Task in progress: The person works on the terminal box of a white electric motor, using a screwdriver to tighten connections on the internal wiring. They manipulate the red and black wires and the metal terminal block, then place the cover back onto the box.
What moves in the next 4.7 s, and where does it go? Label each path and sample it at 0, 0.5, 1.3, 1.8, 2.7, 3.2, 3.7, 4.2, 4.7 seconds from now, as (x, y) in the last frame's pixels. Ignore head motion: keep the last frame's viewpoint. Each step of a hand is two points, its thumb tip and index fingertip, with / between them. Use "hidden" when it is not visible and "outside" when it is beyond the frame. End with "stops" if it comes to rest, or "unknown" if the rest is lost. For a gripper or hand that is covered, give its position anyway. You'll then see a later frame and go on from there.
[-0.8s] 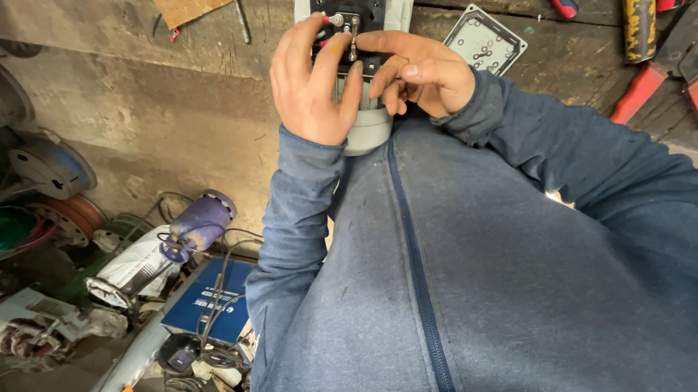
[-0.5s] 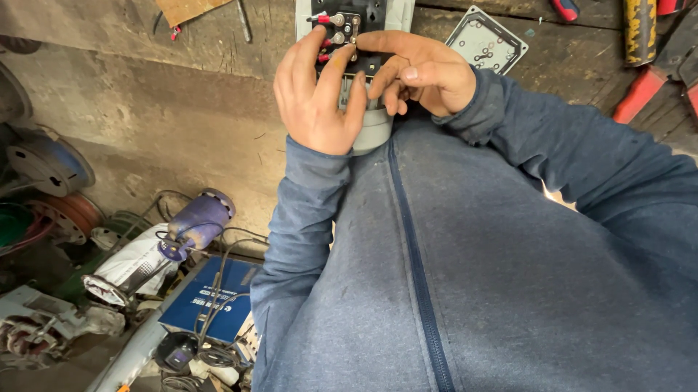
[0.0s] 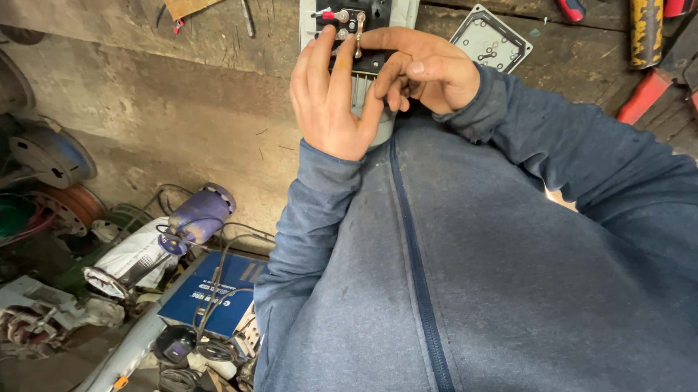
small metal terminal link plate: (359, 45) (354, 47) (351, 45) (362, 36) (343, 13) hidden hidden hidden (304, 21)
left hand: (375, 83)/(346, 39) (359, 82)/(350, 56) (354, 84)/(352, 50) (357, 86)/(356, 53) (346, 103)/(321, 79) (323, 46)/(297, 31) (315, 40)/(303, 33) (316, 41)/(300, 31) (305, 34)/(275, 20)
right hand: (415, 70)/(365, 40) (397, 60)/(369, 17) (376, 47)/(360, 20) (372, 31)/(352, 26) outside outside outside outside (322, 1)/outside

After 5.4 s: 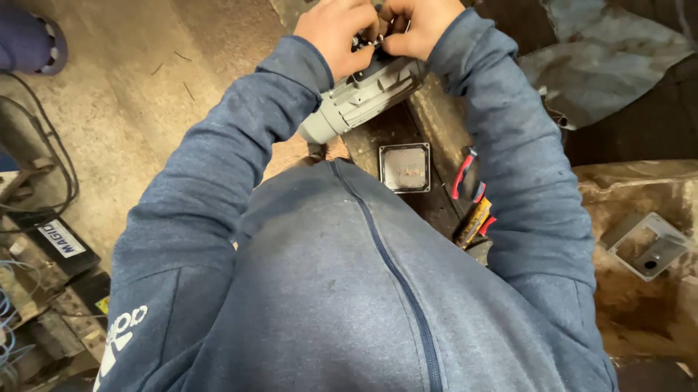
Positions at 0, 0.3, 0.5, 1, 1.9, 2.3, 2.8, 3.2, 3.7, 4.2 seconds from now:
small metal terminal link plate: (372, 42) (376, 51) (377, 47) (374, 45) (369, 46) (367, 45) (370, 42) (372, 44) (372, 45) (392, 62)
left hand: (369, 47)/(365, 34) (368, 55)/(363, 47) (369, 55)/(363, 45) (365, 50)/(364, 43) (362, 53)/(359, 42) (359, 50)/(357, 41) (364, 48)/(360, 36) (361, 51)/(357, 44) (354, 53)/(355, 39) (383, 72)/(378, 59)
right hand: (388, 47)/(386, 30) (389, 51)/(385, 32) (387, 50)/(386, 33) (385, 49)/(387, 31) (382, 48)/(383, 31) (377, 48)/(381, 28) (381, 46)/(383, 35) (382, 48)/(382, 34) (387, 46)/(386, 37) (404, 66)/(409, 52)

